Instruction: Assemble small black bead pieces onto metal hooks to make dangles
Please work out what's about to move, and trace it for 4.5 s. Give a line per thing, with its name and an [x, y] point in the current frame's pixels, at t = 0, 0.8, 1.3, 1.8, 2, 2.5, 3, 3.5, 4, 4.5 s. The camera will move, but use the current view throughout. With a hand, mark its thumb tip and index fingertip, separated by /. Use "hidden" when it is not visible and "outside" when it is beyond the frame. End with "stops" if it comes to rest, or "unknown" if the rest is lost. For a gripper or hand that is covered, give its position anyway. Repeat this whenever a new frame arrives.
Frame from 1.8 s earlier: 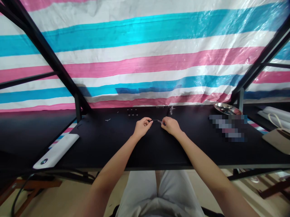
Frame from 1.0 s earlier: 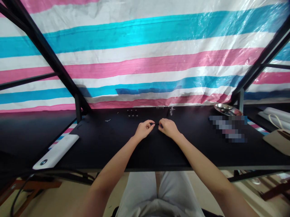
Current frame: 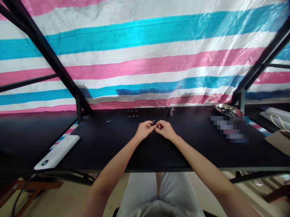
small black bead piece: [153, 124] [142, 116] [142, 116] stops
small black bead piece: [169, 113] [169, 113] [169, 113] [169, 113] [169, 113] [169, 113] [169, 113] [169, 113] [169, 113] [154, 121]
left hand: [156, 126]/[154, 125] [144, 118]/[143, 117] [143, 116]/[142, 116] [143, 117]/[142, 116] [143, 116]/[141, 116] [142, 116]/[141, 117] [146, 119]/[144, 120] [167, 119]/[168, 111] [168, 117]/[167, 115] [156, 123]/[155, 121]
right hand: [156, 128]/[157, 128] [158, 126]/[156, 125] [159, 126]/[156, 126] [159, 127]/[156, 126] [159, 127]/[156, 127] [159, 127]/[156, 127] [171, 122]/[169, 122] [171, 116]/[174, 115] stops

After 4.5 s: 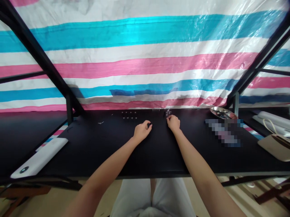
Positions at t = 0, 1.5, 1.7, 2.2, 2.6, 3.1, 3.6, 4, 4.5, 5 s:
small black bead piece: [149, 124] [145, 124] [147, 125] [147, 125] [147, 124] [146, 124] [141, 123] [140, 121] [141, 117] [140, 117]
small purple-silver hook piece: [168, 118] [156, 125] [154, 125] [155, 124] [154, 125] [151, 126] hidden hidden hidden hidden
left hand: [151, 126]/[150, 124] [149, 125]/[148, 124] [150, 126]/[149, 125] [150, 126]/[149, 125] [150, 126]/[148, 124] [149, 126]/[149, 124] [144, 125]/[143, 124] [142, 122]/[140, 122] [142, 118]/[141, 117] [142, 117]/[140, 117]
right hand: [168, 119]/[168, 119] [159, 127]/[159, 127] [157, 126]/[157, 126] [156, 125]/[154, 124] [155, 127]/[152, 123] [152, 129]/[150, 123] [154, 128]/[151, 124] [153, 129]/[151, 126] stops

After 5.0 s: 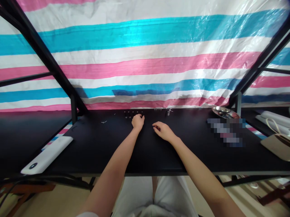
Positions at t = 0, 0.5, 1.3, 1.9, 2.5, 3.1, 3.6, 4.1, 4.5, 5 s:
small black bead piece: hidden hidden hidden [165, 113] [152, 124] [152, 123] [154, 125] [151, 123] [149, 115] [146, 115]
small purple-silver hook piece: hidden hidden hidden [168, 112] [156, 124] [158, 123] [159, 124] [155, 123] hidden hidden
left hand: [144, 116]/[142, 116] [144, 117]/[142, 117] [145, 124]/[144, 123] [148, 125]/[149, 126] [153, 126]/[154, 122] [153, 123]/[153, 121] [155, 126]/[155, 124] [152, 123]/[151, 121] [138, 119]/[138, 118] [141, 120]/[142, 119]
right hand: [155, 128]/[152, 126] [155, 129]/[152, 127] [169, 119]/[169, 117] [164, 114]/[165, 116] [155, 126]/[152, 126] [158, 123]/[155, 120] [159, 124]/[155, 118] [155, 124]/[153, 123] [149, 117]/[150, 118] [146, 118]/[147, 118]

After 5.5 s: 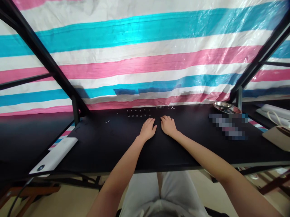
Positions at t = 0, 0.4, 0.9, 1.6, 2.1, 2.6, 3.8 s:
small black bead piece: [150, 113] [150, 113] [150, 113] [150, 113] [150, 113] [150, 113] [153, 120]

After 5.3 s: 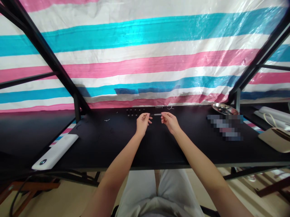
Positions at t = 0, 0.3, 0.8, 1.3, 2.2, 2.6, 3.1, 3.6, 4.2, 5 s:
small black bead piece: [145, 112] [145, 112] [145, 112] [145, 112] [145, 112] [145, 112] [145, 112] [145, 112] [144, 112] [150, 115]
small black bead piece: [150, 115] [153, 119] [154, 121] [154, 120] [153, 121] [153, 122] [153, 122] [152, 122] hidden hidden
small purple-silver hook piece: [158, 115] [156, 114] [157, 119] [157, 119] [168, 109] stops
left hand: [150, 114]/[150, 115] [156, 118]/[155, 118] [157, 120]/[155, 121] [157, 120]/[157, 121] [154, 122]/[156, 122] [155, 122]/[156, 122] [155, 122]/[156, 123] [155, 122]/[156, 123] [150, 121]/[146, 111] [150, 116]/[151, 114]
right hand: [162, 114]/[162, 114] [162, 115]/[161, 114] [155, 124]/[155, 125] [155, 124]/[157, 126] [165, 110]/[166, 112] [165, 110]/[165, 110] [167, 111]/[166, 111] [166, 112]/[167, 112] [163, 124]/[162, 118] [160, 123]/[158, 116]

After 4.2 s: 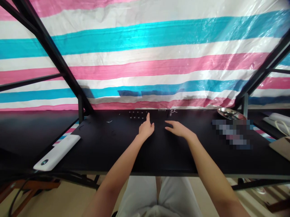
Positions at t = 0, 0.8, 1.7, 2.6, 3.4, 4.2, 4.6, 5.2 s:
small black bead piece: [147, 115] [153, 118] [157, 122] [157, 123] [153, 122] [156, 128] [156, 129] [155, 127]
small purple-silver hook piece: hidden [158, 120] [162, 122] [162, 122] [164, 118] [160, 125] [160, 128] [171, 114]
left hand: [153, 124]/[149, 114] [153, 119]/[154, 117] [157, 123]/[157, 122] [156, 123]/[156, 128] [156, 121]/[155, 124] [160, 126]/[159, 129] [160, 128]/[159, 131] [157, 126]/[158, 129]
right hand: [167, 128]/[165, 122] [163, 127]/[162, 120] [163, 121]/[163, 122] [163, 121]/[163, 122] [168, 119]/[168, 118] [159, 131]/[162, 131] [159, 132]/[162, 132] [170, 116]/[171, 118]

